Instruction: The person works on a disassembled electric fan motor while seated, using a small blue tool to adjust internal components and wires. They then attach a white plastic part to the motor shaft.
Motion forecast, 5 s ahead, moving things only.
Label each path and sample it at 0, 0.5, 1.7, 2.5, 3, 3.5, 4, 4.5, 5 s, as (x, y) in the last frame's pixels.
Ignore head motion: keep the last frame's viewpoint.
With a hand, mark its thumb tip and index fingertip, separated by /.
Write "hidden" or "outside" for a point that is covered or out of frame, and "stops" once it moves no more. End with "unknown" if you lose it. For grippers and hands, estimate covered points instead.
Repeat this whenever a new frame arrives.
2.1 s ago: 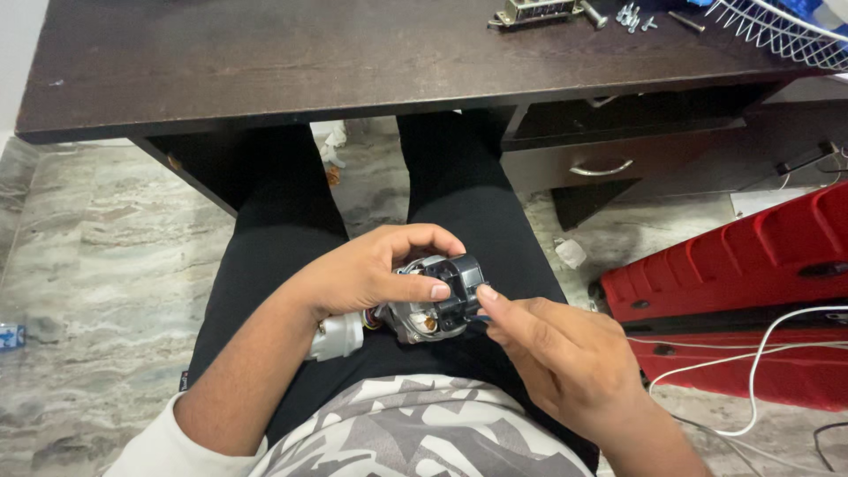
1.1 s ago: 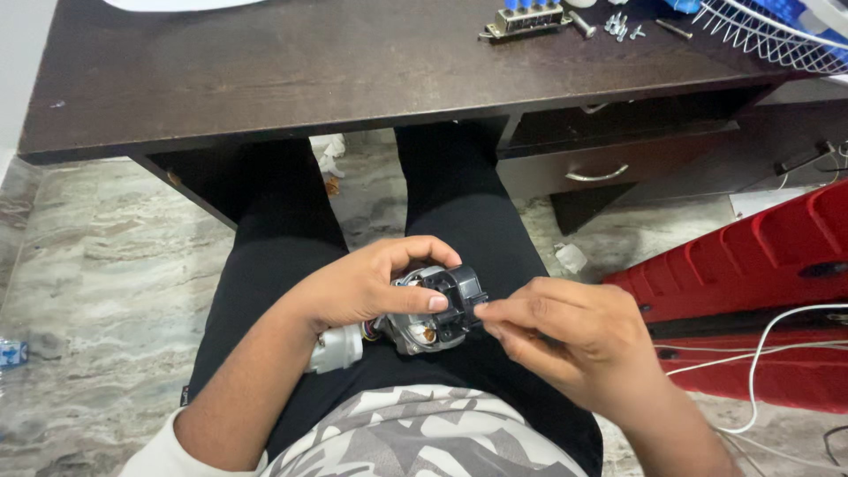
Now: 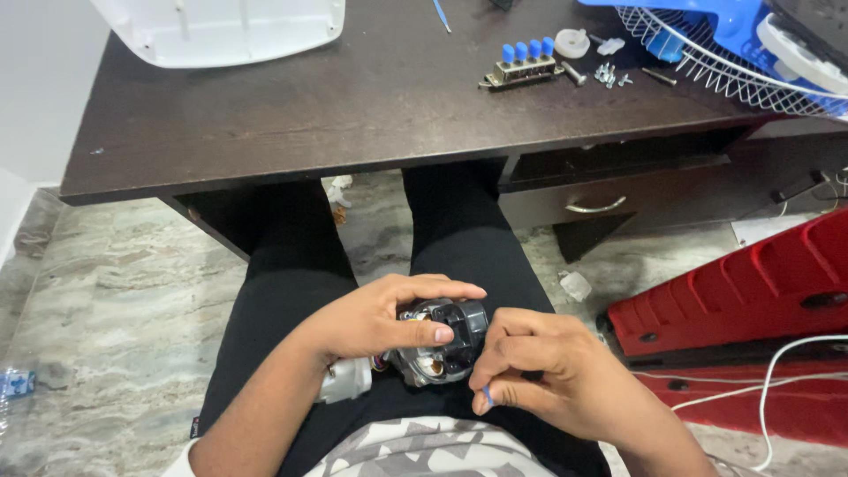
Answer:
blue tweezers: (486, 395) hidden (501, 346) (496, 348) (496, 345) (489, 350) (485, 348) (502, 354) (496, 354)
left hand: (450, 340)/(481, 301) (438, 349)/(475, 291) (436, 343)/(473, 277) stops
right hand: (480, 398)/(478, 387) (487, 378)/(490, 359) (502, 353)/(517, 317) (493, 355)/(507, 316) (496, 350)/(511, 313) (506, 364)/(502, 337) (495, 350)/(493, 318) (494, 366)/(478, 351) (479, 361)/(476, 354)

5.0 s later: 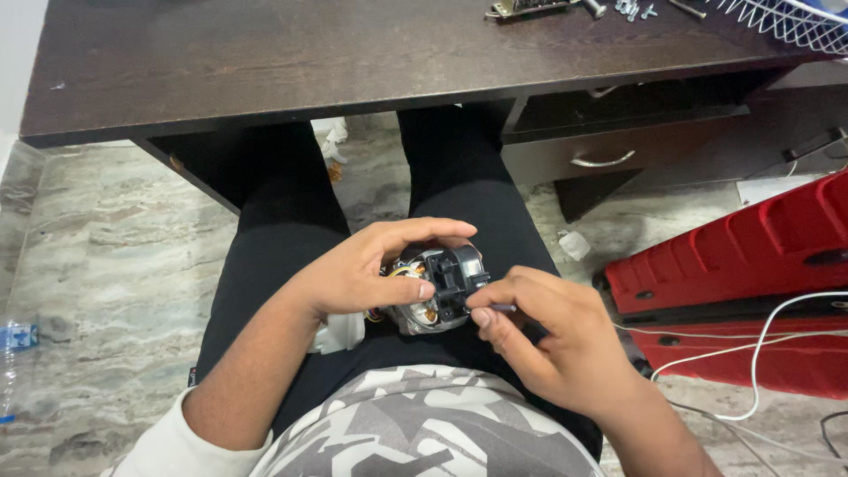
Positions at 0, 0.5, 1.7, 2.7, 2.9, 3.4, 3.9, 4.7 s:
right hand: (482, 315)/(478, 308) (483, 322)/(478, 304) (471, 306)/(469, 268) (505, 306)/(493, 286) (505, 309)/(494, 287) (494, 320)/(496, 298) (492, 308)/(486, 292) (481, 327)/(486, 310)

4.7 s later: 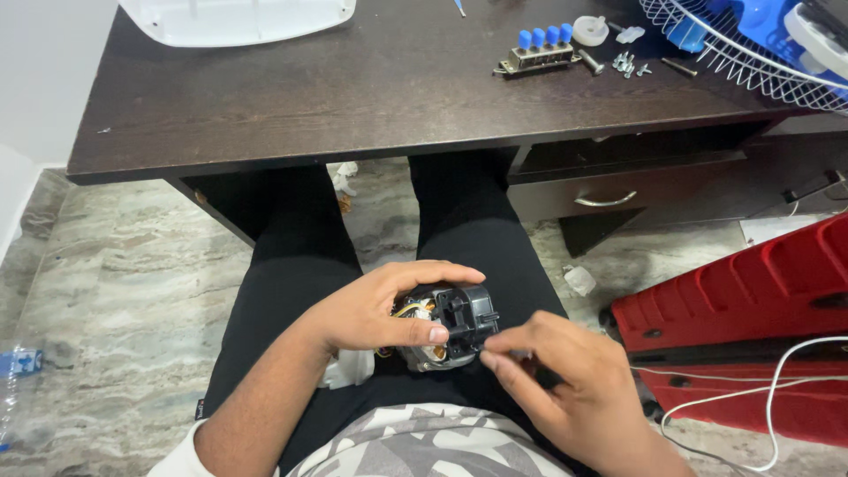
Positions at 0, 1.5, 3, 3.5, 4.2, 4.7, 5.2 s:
fan motor with black gearbox: (444, 326) (440, 328) (444, 323) (432, 283) (449, 312) (445, 326) (443, 321)
blue tweezers: (509, 354) (511, 357) (521, 335) (500, 325) (510, 247) (497, 284) (616, 267)
left hand: (445, 344)/(479, 285) (441, 350)/(476, 286) (470, 336)/(491, 298) (470, 270)/(453, 259) (442, 320)/(438, 285) (452, 358)/(464, 282) (453, 342)/(469, 265)
right hand: (492, 364)/(496, 348) (493, 371)/(488, 356) (498, 340)/(494, 294) (493, 332)/(471, 327) (521, 287)/(500, 258) (475, 337)/(481, 274) (596, 316)/(609, 262)

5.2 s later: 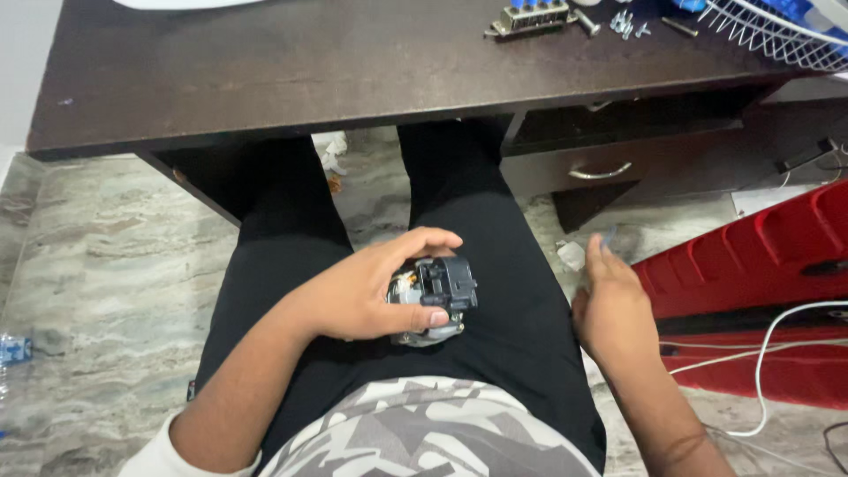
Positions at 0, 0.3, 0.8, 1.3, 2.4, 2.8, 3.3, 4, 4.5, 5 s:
blue tweezers: (606, 241) (566, 236) (539, 251) (490, 278) (471, 278) (463, 287) (465, 286) (459, 288) (462, 273) (471, 276)
left hand: (439, 322)/(455, 243) (443, 331)/(461, 255) (438, 315)/(444, 256) (432, 292)/(457, 250) (431, 302)/(455, 253) stops
right hand: (586, 291)/(599, 236) (560, 269)/(559, 237) (510, 290)/(499, 266) (487, 286)/(502, 254) (470, 285)/(483, 243) (483, 274)/(473, 253) (482, 279)/(474, 266) (470, 271)/(480, 265) (470, 285)/(460, 263) (465, 279)/(476, 265)

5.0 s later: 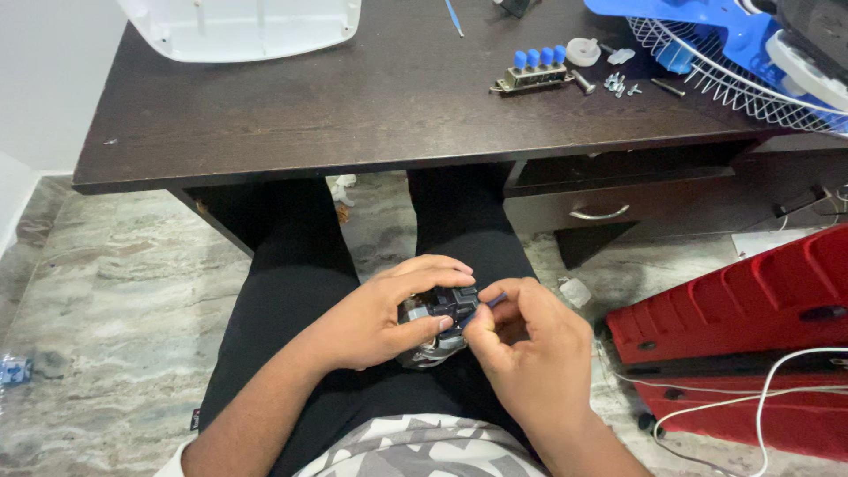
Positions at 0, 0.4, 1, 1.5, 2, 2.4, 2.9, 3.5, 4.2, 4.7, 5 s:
fan motor with black gearbox: (435, 325) (436, 325) (436, 323) (435, 324) (441, 327) (441, 325) (436, 323) (439, 323) (441, 333) (445, 311) (445, 314)
blue tweezers: (485, 307) (487, 323) (494, 320) (482, 317) (499, 312) (500, 308) (496, 310) (492, 316) (497, 328) (525, 286) (470, 155)
left hand: (446, 328)/(468, 283) (448, 329)/(472, 284) (449, 328)/(471, 285) (447, 329)/(472, 285) (452, 333)/(470, 286) (455, 330)/(468, 281) (450, 331)/(465, 281) (448, 332)/(466, 281) (447, 347)/(472, 290) (446, 320)/(461, 274) (451, 296)/(462, 266)
right hand: (479, 310)/(490, 297) (485, 336)/(480, 325) (483, 331)/(484, 322) (479, 328)/(481, 317) (487, 313)/(497, 329) (491, 308)/(495, 318) (488, 317)/(486, 312) (481, 329)/(484, 316) (478, 338)/(489, 332) (523, 286)/(514, 259) (493, 189)/(486, 152)

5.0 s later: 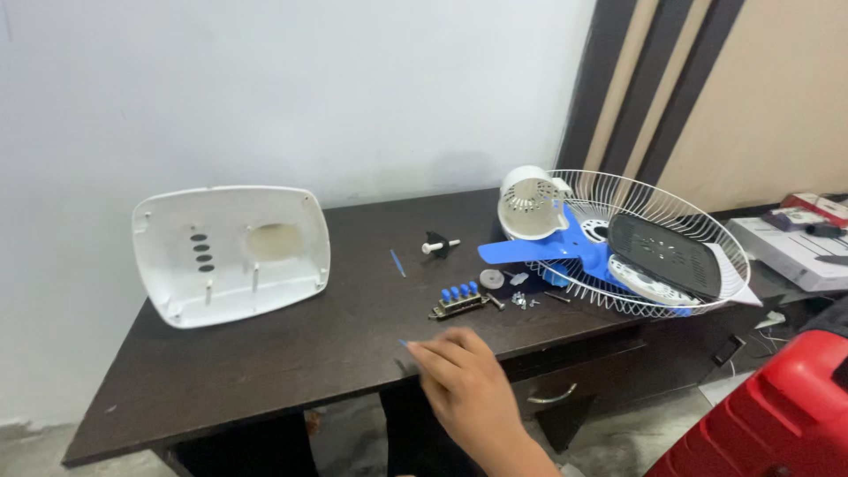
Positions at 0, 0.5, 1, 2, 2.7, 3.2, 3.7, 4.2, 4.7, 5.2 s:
blue tweezers: (407, 344) (387, 325) stops
left hand: (422, 471)/(429, 435) (421, 463)/(427, 434) outside/(417, 456) outside/(421, 463) outside/(407, 476) outside outside outside outside outside
right hand: (425, 371)/(414, 345) (459, 297)/(456, 281) (539, 280)/(530, 281) (538, 275)/(541, 265) (481, 451)/(482, 451) outside outside outside outside outside

